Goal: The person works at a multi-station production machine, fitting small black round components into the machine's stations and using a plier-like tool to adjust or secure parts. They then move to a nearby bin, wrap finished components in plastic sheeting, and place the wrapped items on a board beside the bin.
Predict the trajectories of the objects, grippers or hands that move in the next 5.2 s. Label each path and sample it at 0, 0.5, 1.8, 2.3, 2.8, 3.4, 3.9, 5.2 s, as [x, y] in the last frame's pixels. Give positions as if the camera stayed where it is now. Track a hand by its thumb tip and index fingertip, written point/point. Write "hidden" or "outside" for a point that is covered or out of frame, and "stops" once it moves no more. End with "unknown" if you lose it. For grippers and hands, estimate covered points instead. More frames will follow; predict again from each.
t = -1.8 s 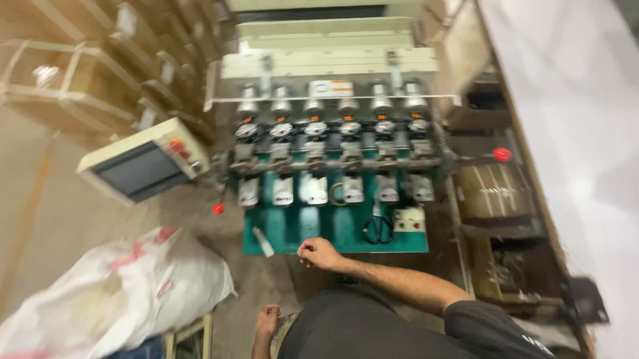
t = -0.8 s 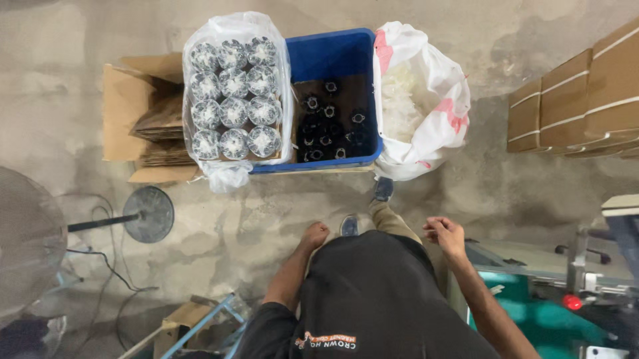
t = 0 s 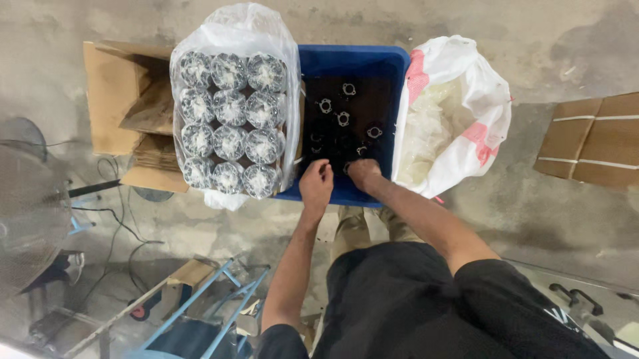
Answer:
black round stator core: hidden hidden hidden hidden [385, 167] outside outside outside
black round stator core: hidden hidden hidden [330, 130] [332, 154] [401, 263] outside outside
left hand: [331, 163]/[326, 158] [336, 127]/[326, 113] [335, 106]/[324, 83] [342, 131]/[328, 128] [343, 153]/[334, 149] [394, 164]/[399, 162] outside/[483, 357] outside
right hand: [350, 171]/[352, 168] [355, 147]/[362, 146] [327, 78]/[348, 59] [323, 94]/[336, 96] [391, 170]/[382, 162] outside outside outside

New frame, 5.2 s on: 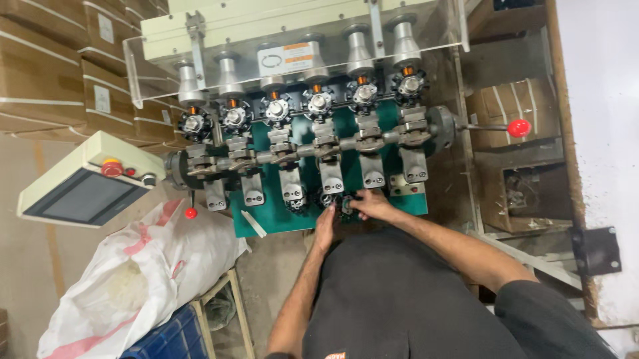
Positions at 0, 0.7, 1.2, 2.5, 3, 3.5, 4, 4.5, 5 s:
black round stator core: [330, 201] [409, 177] stops
black round stator core: hidden [326, 201] [326, 201] [326, 201] [335, 203] [346, 205] [333, 191] stops
black round stator core: hidden hidden hidden hidden hidden hidden hidden [308, 203] [302, 215]
left hand: [333, 202]/[342, 198] [396, 158]/[425, 162] [400, 171]/[414, 176] [357, 165]/[384, 166] [342, 201]/[338, 180] [326, 188]/[343, 183] [320, 170]/[345, 168] [332, 206]/[329, 196] [290, 194]/[302, 205]
right hand: [344, 205]/[348, 204] [411, 191]/[406, 191] [411, 197]/[406, 194] [377, 193]/[374, 194] [380, 207]/[372, 208] [350, 204]/[344, 208] [335, 199]/[332, 200] [352, 221]/[348, 221] [309, 220]/[308, 217]

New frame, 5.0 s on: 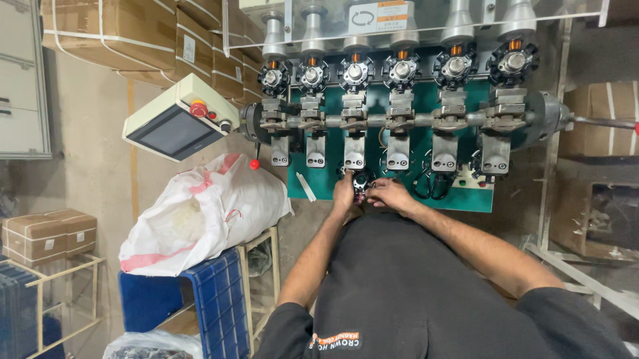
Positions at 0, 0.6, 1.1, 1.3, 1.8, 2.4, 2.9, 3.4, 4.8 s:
black round stator core: [360, 182] [353, 164] stops
black round stator core: hidden hidden [348, 173] [351, 173] [353, 177] [319, 165] stops
black round stator core: [354, 173] [354, 173] [354, 173] [354, 173] [354, 173] [354, 173] [354, 173] [355, 171] [288, 165]
left hand: [350, 162]/[359, 175] [347, 142]/[373, 145] [341, 147]/[344, 147] [358, 171]/[345, 150] [365, 189]/[348, 153] [311, 148]/[338, 148] [323, 146]/[340, 148] [375, 175]/[368, 150] [287, 145]/[311, 149]
right hand: [365, 190]/[364, 188] [359, 174]/[357, 174] [389, 201]/[384, 198] [398, 195]/[395, 195] [361, 190]/[354, 168] [329, 174]/[325, 174] [341, 201]/[338, 199] [397, 193]/[392, 194] [300, 177]/[296, 177]

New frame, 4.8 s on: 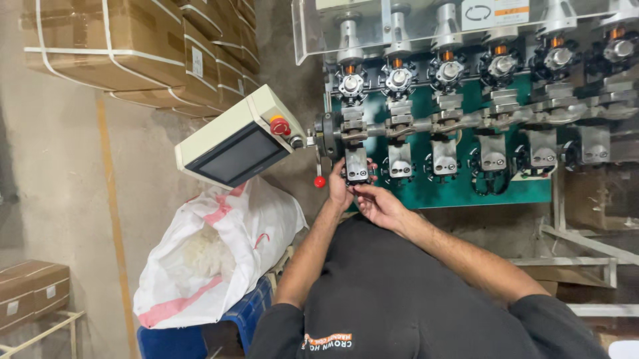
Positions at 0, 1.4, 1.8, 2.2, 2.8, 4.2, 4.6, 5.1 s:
roll of masking tape: hidden [402, 192] [398, 208] [402, 233] [405, 227] [404, 230] [397, 226] [397, 222]
left hand: [342, 154]/[369, 156] [387, 170]/[400, 175] [397, 204]/[398, 197] [408, 225]/[405, 229] [370, 166]/[386, 162] [392, 178]/[384, 173] [389, 183]/[373, 174] [399, 221]/[393, 219]
right hand: [359, 187]/[352, 188] [401, 194]/[400, 191] [395, 206]/[397, 205] [394, 221]/[396, 217] [400, 206]/[400, 207] [394, 208]/[394, 210] [392, 203]/[393, 206] [396, 217]/[388, 206]

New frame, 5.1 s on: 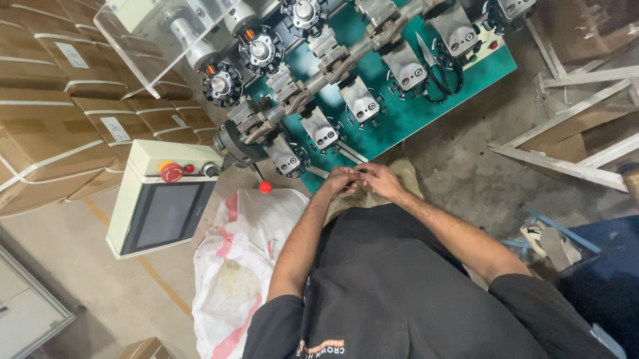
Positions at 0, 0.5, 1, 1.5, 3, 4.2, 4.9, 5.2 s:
roll of masking tape: [360, 179] [365, 185] [358, 182] [371, 188] [360, 190] [357, 192] [390, 102] [383, 89]
left hand: [371, 173]/[365, 173] [337, 146]/[312, 137] [357, 171]/[355, 172] [333, 151]/[318, 146] [320, 149]/[320, 154] [317, 158]/[318, 153] [280, 184]/[281, 189] [227, 162]/[237, 148]
right hand: [363, 171]/[352, 165] [358, 160]/[355, 162] [352, 173]/[352, 166] [360, 168]/[356, 169] [346, 177]/[346, 178] [345, 168]/[345, 170] [394, 119]/[398, 91] outside

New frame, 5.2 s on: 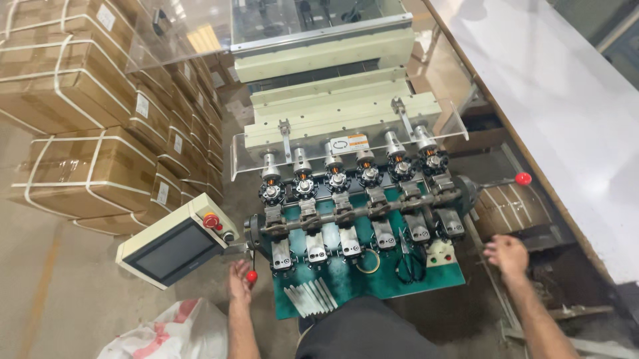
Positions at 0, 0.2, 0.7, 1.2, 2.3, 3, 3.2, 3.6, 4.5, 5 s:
left hand: [230, 257]/[243, 251] [242, 239]/[248, 247] [246, 252]/[242, 257] stops
right hand: [497, 230]/[492, 231] [545, 155]/[540, 153] [477, 184]/[486, 166] [495, 188]/[496, 180] [488, 188]/[498, 181] stops

